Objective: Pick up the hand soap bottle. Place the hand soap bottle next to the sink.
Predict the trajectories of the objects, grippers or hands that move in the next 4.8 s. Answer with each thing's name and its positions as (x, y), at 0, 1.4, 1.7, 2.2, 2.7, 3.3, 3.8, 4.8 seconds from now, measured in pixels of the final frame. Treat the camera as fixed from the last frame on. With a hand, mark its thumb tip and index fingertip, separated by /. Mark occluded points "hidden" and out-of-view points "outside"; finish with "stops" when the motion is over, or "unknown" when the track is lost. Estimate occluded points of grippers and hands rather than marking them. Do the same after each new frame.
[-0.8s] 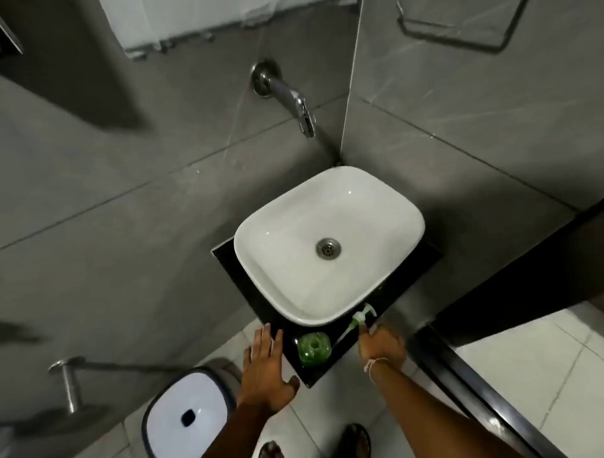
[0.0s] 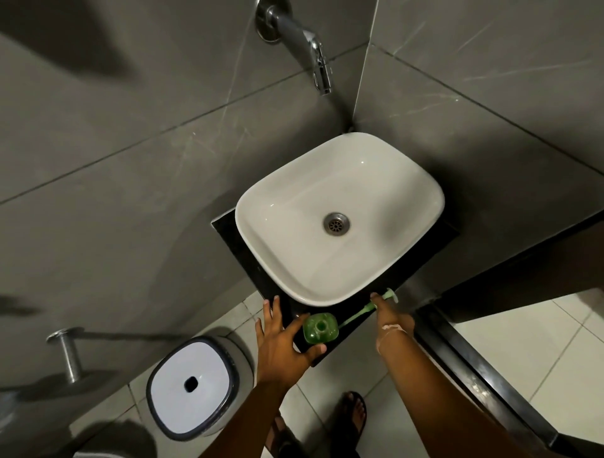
pale green soap pump with tube: (379, 301) (324, 326) stops
left hand: (328, 344)/(311, 314) (319, 342)/(307, 316) stops
right hand: (373, 294)/(377, 312) (309, 332)/(331, 330) (308, 338)/(325, 315) (317, 339)/(324, 315) (309, 335)/(328, 327) (304, 337)/(328, 324) (308, 337)/(325, 312) (314, 336)/(325, 317)

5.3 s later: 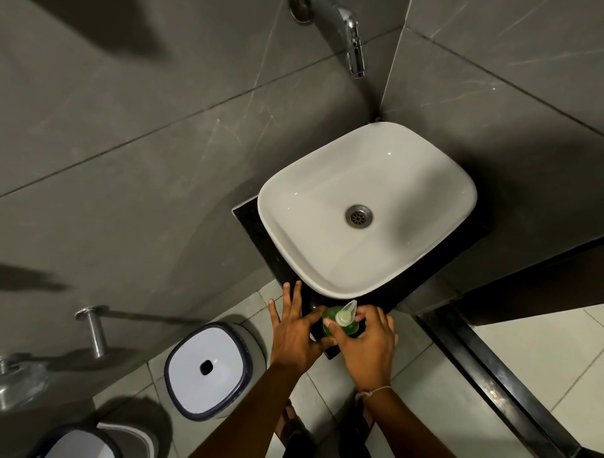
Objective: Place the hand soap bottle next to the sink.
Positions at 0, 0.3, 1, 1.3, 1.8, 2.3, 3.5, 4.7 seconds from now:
right hand: (327, 323)/(349, 320) (332, 330)/(344, 310) (334, 327)/(341, 310) (324, 325)/(348, 321) (327, 326)/(349, 321) (327, 326)/(343, 308) (330, 330)/(343, 322) (342, 329)/(344, 311)

